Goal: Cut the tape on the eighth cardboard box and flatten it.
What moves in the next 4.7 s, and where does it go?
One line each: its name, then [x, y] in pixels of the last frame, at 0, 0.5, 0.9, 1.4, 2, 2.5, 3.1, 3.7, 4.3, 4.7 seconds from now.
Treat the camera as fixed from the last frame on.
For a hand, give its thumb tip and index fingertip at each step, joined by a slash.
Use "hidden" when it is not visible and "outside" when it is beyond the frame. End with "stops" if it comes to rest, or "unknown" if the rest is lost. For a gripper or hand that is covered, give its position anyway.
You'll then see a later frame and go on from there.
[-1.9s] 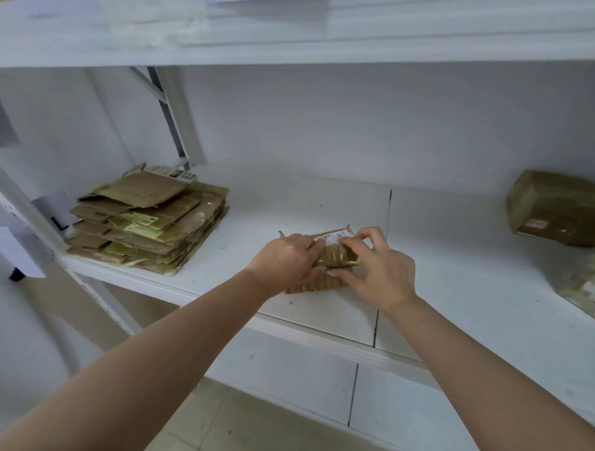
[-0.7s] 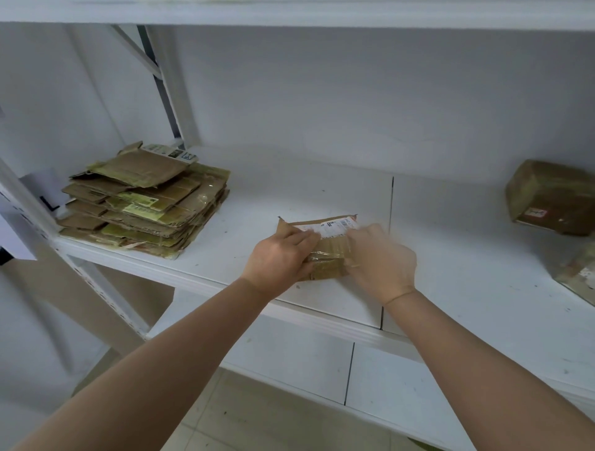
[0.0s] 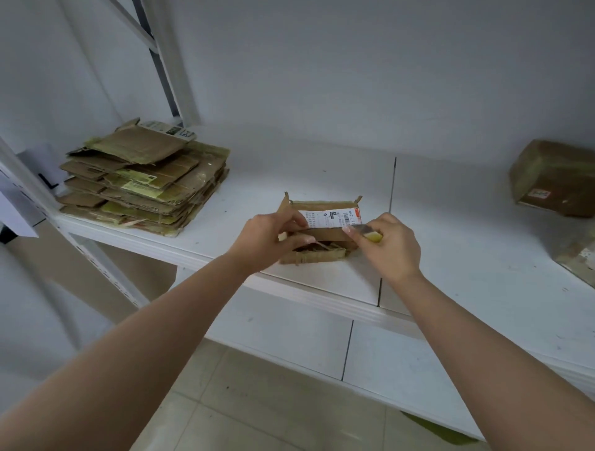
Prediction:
yellow utility knife: [371, 234] [372, 236] [341, 230] [348, 225] [327, 283] [310, 274] [303, 279] [300, 295] [350, 242] [361, 247]
left hand: [309, 239]/[303, 225] [297, 204]/[291, 222] [297, 209]/[296, 222] [297, 228]/[308, 204] [300, 241]/[306, 209] [294, 231]/[309, 204] [299, 236]/[310, 207] [296, 231]/[310, 205] [311, 237]/[301, 216] [294, 247]/[298, 193]
right hand: [344, 225]/[358, 242] [348, 222]/[371, 234] [318, 221]/[325, 202] [333, 220]/[344, 207] [328, 279]/[309, 255] [306, 271]/[308, 241] [297, 274]/[291, 250] [303, 284]/[291, 262] [326, 235]/[365, 225] [347, 243]/[361, 222]

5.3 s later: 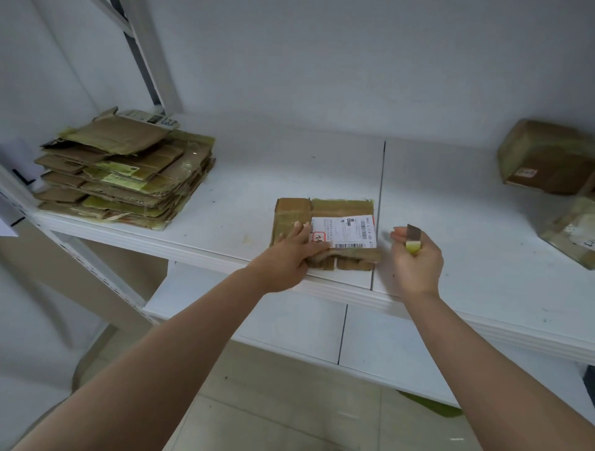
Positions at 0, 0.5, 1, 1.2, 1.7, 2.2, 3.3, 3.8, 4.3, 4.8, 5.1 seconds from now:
small brown cardboard box with white label: [327, 232] [326, 227] [327, 239] [327, 239] [328, 239] [327, 227] [279, 182] [167, 105] [146, 135] [160, 160] [157, 159]
yellow utility knife: [413, 244] [390, 200] [340, 225] [340, 223] [338, 229] [372, 215] [322, 180] [186, 113] [144, 127] [156, 158] [162, 148]
left hand: [301, 259]/[327, 236] [303, 204]/[302, 197] [322, 226]/[312, 199] [323, 227]/[311, 200] [322, 229]/[311, 203] [309, 213]/[290, 186] [252, 191]/[226, 157] [102, 109]/[73, 62] [86, 131]/[76, 99] [104, 154]/[107, 137] [114, 157]/[119, 148]
right hand: [397, 239]/[393, 228] [383, 190]/[377, 199] [339, 224]/[344, 201] [340, 223]/[343, 202] [340, 229]/[341, 208] [362, 208]/[353, 204] [312, 174]/[313, 154] [174, 106]/[178, 75] [142, 133]/[149, 108] [156, 168]/[163, 140] [150, 144]/[161, 142]

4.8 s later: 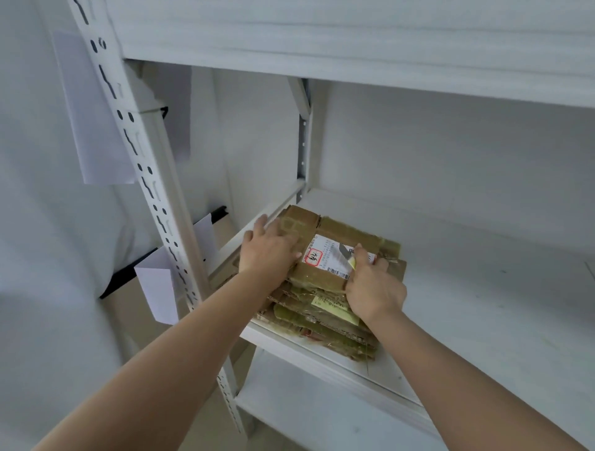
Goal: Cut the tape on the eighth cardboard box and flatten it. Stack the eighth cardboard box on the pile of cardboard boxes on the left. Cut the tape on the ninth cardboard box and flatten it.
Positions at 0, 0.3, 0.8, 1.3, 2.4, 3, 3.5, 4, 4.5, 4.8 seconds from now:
small brown cardboard box with white label: [329, 251] [329, 252] [354, 237] [329, 221] stops
cardboard box with red-printed tape: outside outside outside outside outside outside outside outside [592, 376] [591, 374]
yellow utility knife: [351, 260] [364, 252] [429, 257] outside outside outside outside outside outside outside
left hand: [300, 251]/[300, 229] [319, 260]/[315, 245] [356, 234]/[351, 226] [535, 284]/[495, 285] outside outside outside/[559, 355] outside outside outside
right hand: [352, 274]/[360, 241] [358, 249]/[357, 242] [427, 254]/[427, 260] outside/[594, 318] outside outside outside outside outside outside

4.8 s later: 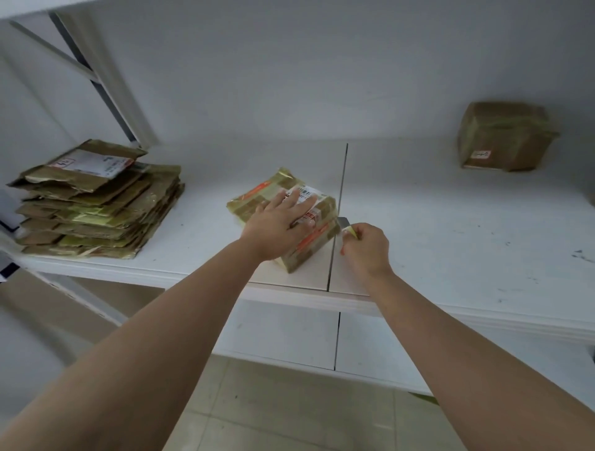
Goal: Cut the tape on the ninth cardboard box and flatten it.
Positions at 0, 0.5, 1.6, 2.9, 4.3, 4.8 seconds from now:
cardboard box with red-printed tape: [286, 218] [286, 210] [298, 212] [306, 203] [322, 203] [324, 201]
yellow utility knife: [350, 230] [340, 216] [370, 225] [385, 223] [369, 236] [369, 234]
left hand: [311, 219]/[315, 194] [308, 210]/[317, 192] [306, 227]/[329, 201] [318, 207]/[310, 190] [339, 210]/[333, 185] [339, 209]/[333, 184]
right hand: [351, 234]/[343, 241] [342, 228]/[337, 233] [370, 234]/[367, 238] [388, 227]/[388, 230] [374, 242]/[375, 238] [376, 244]/[375, 238]

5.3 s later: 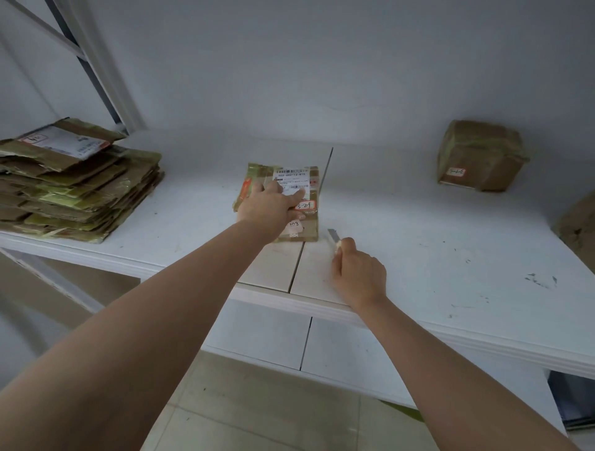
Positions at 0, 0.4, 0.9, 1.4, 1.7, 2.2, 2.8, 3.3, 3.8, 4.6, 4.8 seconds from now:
cardboard box with red-printed tape: [281, 200] [285, 204] [290, 207] [294, 208] [292, 206] [292, 206] [291, 205] [293, 206] [295, 213] [298, 212] [291, 213]
yellow utility knife: [338, 243] [355, 233] hidden hidden hidden [343, 201] [337, 204] [309, 250] [326, 255] [336, 224] [347, 222]
left hand: [301, 208]/[303, 188] [311, 221]/[297, 214] [285, 245]/[280, 209] [282, 242]/[282, 215] [278, 246]/[274, 211] [278, 199]/[275, 193] [273, 223]/[279, 201] [271, 224]/[281, 200] [275, 229]/[282, 199] [284, 229]/[287, 208] [266, 239]/[278, 194]
right hand: [341, 250]/[344, 247] [359, 241]/[356, 239] [310, 238]/[310, 205] [319, 242]/[314, 214] [321, 230]/[317, 199] [316, 203]/[341, 194] [318, 199]/[336, 196] [299, 250]/[294, 230] [310, 252]/[314, 254] [320, 224]/[333, 204] [341, 226]/[346, 198]

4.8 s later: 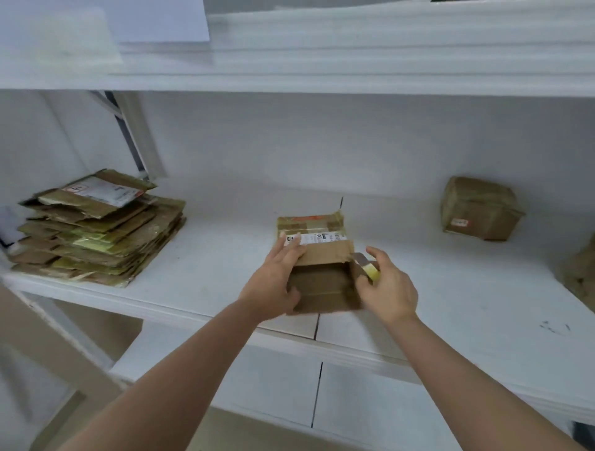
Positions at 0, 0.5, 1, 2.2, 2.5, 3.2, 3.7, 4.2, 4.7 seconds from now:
cardboard box with red-printed tape: [316, 260] [325, 259] [346, 284] [345, 292] [349, 287] [342, 280] [214, 251] [102, 175] [68, 149]
yellow utility knife: [369, 270] [385, 273] [413, 272] [365, 291] [377, 284] [377, 283] [257, 251] [153, 179] [107, 157]
left hand: [292, 286]/[304, 243] [279, 285]/[300, 250] [324, 307]/[335, 304] [338, 286]/[333, 260] [336, 274]/[314, 240] [326, 282]/[284, 264] [186, 254]/[136, 214] [61, 178]/[47, 154] [18, 133]/[44, 142]
right hand: [363, 273]/[366, 247] [377, 284]/[369, 276] [405, 267]/[399, 267] [363, 289]/[363, 264] [376, 284]/[381, 253] [375, 292]/[384, 267] [249, 253]/[267, 236] [139, 174]/[160, 160] [103, 159]/[110, 139]

